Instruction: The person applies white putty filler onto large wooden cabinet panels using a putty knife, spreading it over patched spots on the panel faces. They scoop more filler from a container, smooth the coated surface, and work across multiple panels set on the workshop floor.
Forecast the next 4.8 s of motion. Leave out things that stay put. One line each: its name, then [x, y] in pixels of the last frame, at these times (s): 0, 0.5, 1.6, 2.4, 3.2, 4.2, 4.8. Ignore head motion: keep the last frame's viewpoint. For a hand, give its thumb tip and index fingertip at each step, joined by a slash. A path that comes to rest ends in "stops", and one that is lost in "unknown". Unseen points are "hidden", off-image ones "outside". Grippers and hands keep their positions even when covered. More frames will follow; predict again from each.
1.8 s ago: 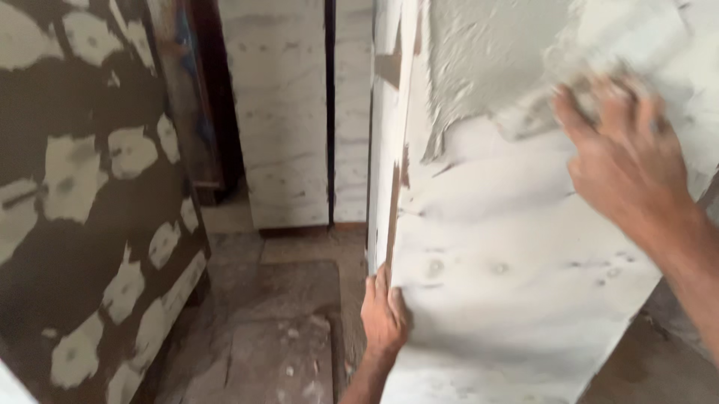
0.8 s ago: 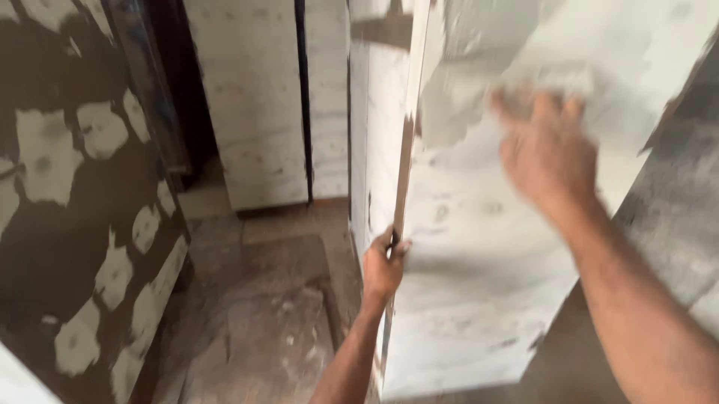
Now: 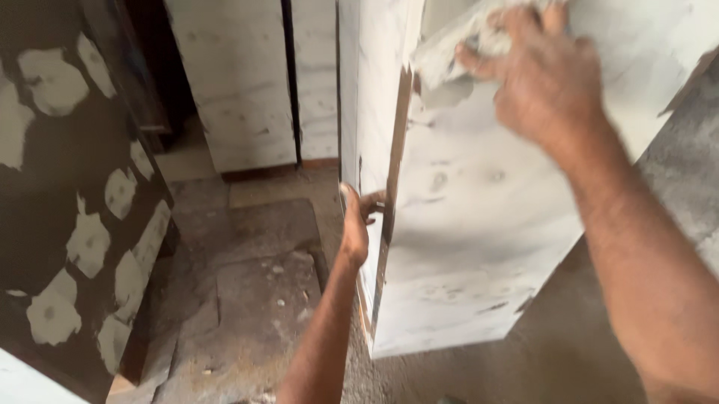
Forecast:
wide putty knife: [483, 40] [436, 232] [429, 269] [395, 365] [353, 370] [524, 333] [505, 273]
left hand: [346, 188]/[388, 192] [331, 188]/[386, 196] [321, 223]/[376, 220] [313, 400]/[321, 398] [317, 403]/[323, 394] [325, 325]/[338, 307] [355, 191]/[382, 193]
right hand: [514, 80]/[461, 64] [436, 258]/[409, 247] [410, 292]/[398, 286] [377, 369]/[379, 357] [327, 375]/[355, 358] [487, 335]/[524, 337] outside

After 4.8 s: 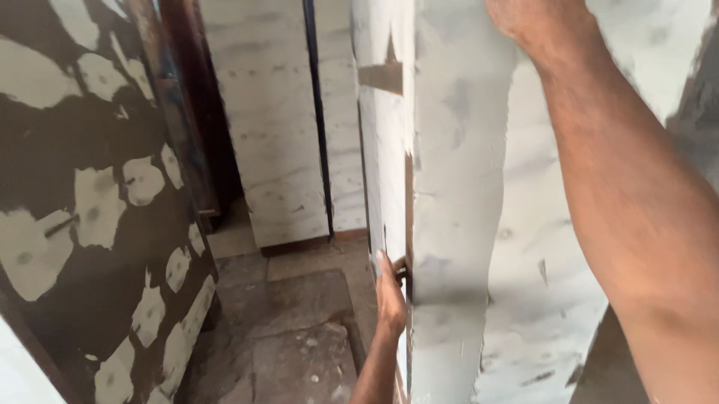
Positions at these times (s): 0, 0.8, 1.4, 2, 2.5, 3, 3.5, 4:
wide putty knife: [537, 335] [477, 226] [465, 391] outside outside [552, 51] outside [530, 116]
left hand: [378, 258]/[404, 259] [363, 246]/[408, 265] [355, 269]/[403, 270] [332, 311]/[334, 282] [362, 255]/[393, 243] [361, 225]/[389, 222] [362, 226]/[385, 228] [367, 228]/[392, 233]
right hand: [515, 21]/[503, 5] [477, 275]/[443, 240] outside/[431, 396] outside outside [588, 64]/[542, 70] [680, 37]/[649, 10] [586, 131]/[539, 111]

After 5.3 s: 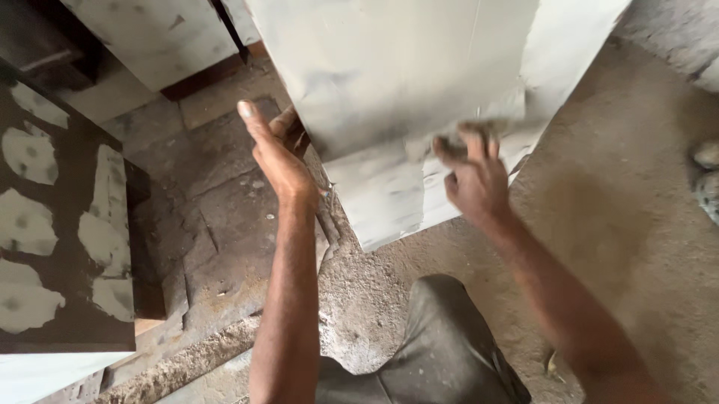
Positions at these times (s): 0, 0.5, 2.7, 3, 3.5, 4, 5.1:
wide putty knife: [466, 128] [442, 220] outside outside [447, 198] [435, 243] [361, 256]
left hand: [238, 114]/[285, 111] [175, 166]/[259, 183] [264, 117]/[308, 110] [252, 123]/[303, 109] [227, 153]/[279, 131] [218, 172]/[290, 144] [167, 350]/[257, 299]
right hand: [451, 168]/[431, 138] [423, 235]/[424, 222] outside [490, 80]/[463, 28] [443, 226]/[427, 211] [432, 266]/[423, 248] [337, 272]/[355, 251]

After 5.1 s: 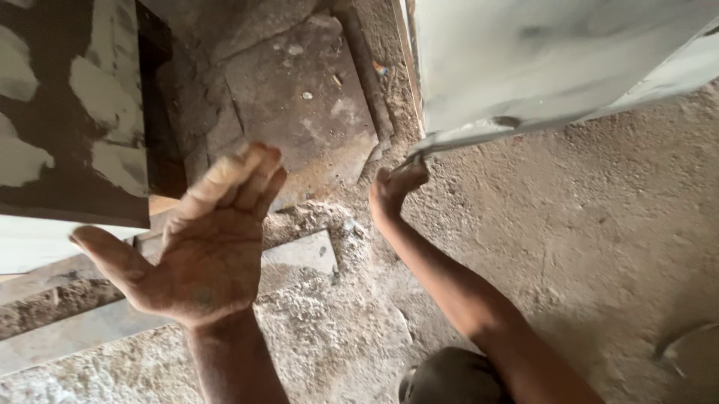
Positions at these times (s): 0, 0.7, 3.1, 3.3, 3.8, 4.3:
wide putty knife: [420, 153] [491, 126] hidden hidden outside hidden
left hand: [78, 239]/[233, 179] [133, 196]/[276, 160] outside unknown
right hand: [384, 169]/[413, 144] [464, 141]/[449, 130] unknown

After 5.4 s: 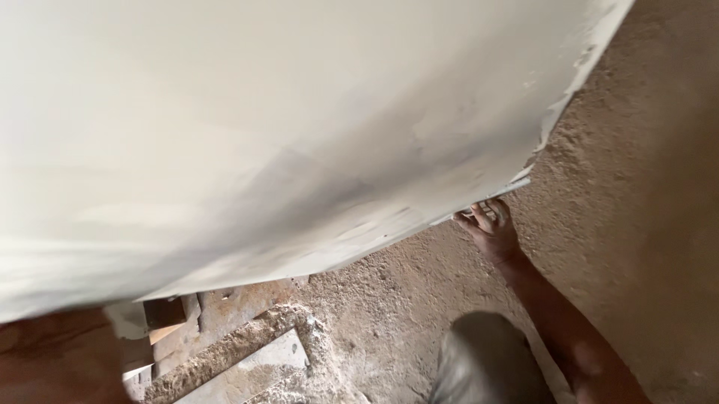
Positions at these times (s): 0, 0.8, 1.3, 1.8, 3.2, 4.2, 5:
wide putty knife: [483, 202] [687, 184] hidden hidden [547, 225] hidden hidden
left hand: outside outside [71, 199]/[169, 156] [52, 232]/[154, 169] [20, 389]/[41, 312] [583, 11]/outside outside
right hand: [453, 209]/[441, 203] [620, 173]/[671, 150] unknown

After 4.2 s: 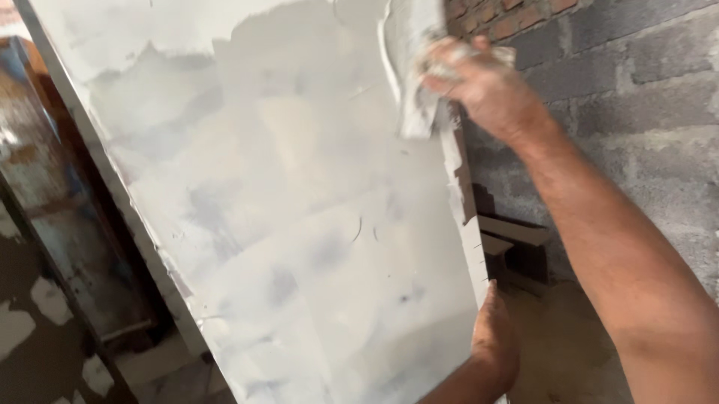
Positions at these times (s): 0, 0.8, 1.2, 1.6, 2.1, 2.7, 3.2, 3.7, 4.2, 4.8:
wide putty knife: [427, 67] [427, 99] [427, 116] [494, 263] [491, 276] [518, 367] outside outside outside outside
left hand: [508, 357]/[500, 320] [518, 352]/[511, 312] [530, 362]/[522, 334] outside/[535, 386] outside outside outside outside outside outside

